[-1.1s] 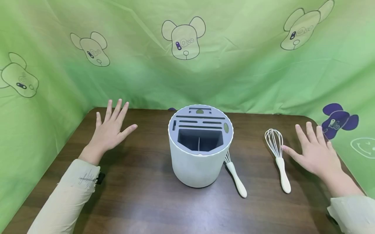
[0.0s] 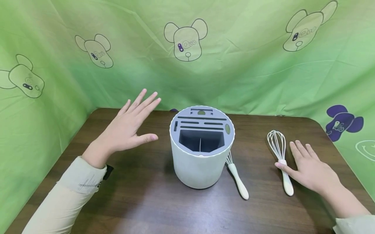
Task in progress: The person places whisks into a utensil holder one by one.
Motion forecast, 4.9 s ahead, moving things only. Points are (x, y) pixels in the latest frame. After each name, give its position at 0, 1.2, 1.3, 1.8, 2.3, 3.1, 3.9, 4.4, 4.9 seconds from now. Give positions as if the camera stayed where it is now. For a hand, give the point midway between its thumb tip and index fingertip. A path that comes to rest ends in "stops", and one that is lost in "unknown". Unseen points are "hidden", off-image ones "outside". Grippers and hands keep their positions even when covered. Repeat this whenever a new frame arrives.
white whisk: (282, 162) (281, 163) (279, 162) (280, 162) (279, 161) (276, 155) (264, 144) (255, 134) (248, 128)
left hand: (170, 118) (201, 131) (202, 132) stops
right hand: (294, 153) (289, 165) (289, 165) (289, 165) (288, 166) (285, 159) (273, 149) (264, 138) (257, 133)

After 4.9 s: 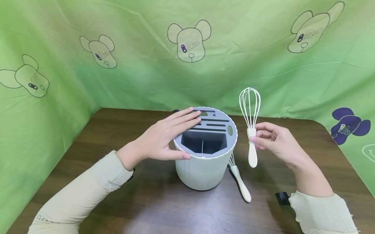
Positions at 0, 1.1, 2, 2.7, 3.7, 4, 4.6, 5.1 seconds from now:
white whisk: (251, 130) (243, 126) (222, 108) (201, 111) (192, 133) (191, 137) (190, 143) (190, 143)
right hand: (261, 135) (252, 133) (228, 115) (208, 116) (202, 137) (203, 138) (206, 131) (216, 139)

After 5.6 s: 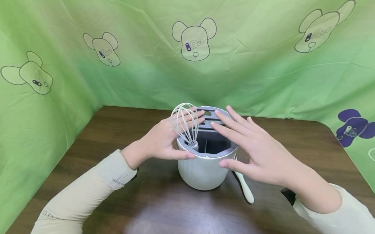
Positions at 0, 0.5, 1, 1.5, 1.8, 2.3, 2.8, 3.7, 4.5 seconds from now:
right hand: (225, 144) (239, 151) (248, 158) (256, 158) (256, 159) (252, 159) (248, 165) (246, 175) (248, 175)

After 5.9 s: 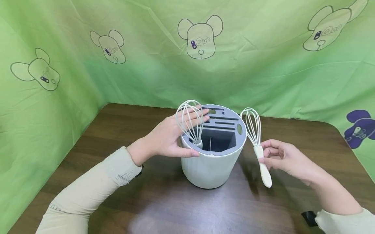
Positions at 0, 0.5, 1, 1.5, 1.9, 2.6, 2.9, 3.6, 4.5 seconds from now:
white whisk: (258, 149) (263, 143) (258, 139) (256, 132) (252, 123) (245, 107) (240, 101) (229, 118) (224, 140)
right hand: (269, 155) (273, 150) (269, 147) (266, 141) (260, 133) (252, 117) (246, 112) (235, 124) (234, 131)

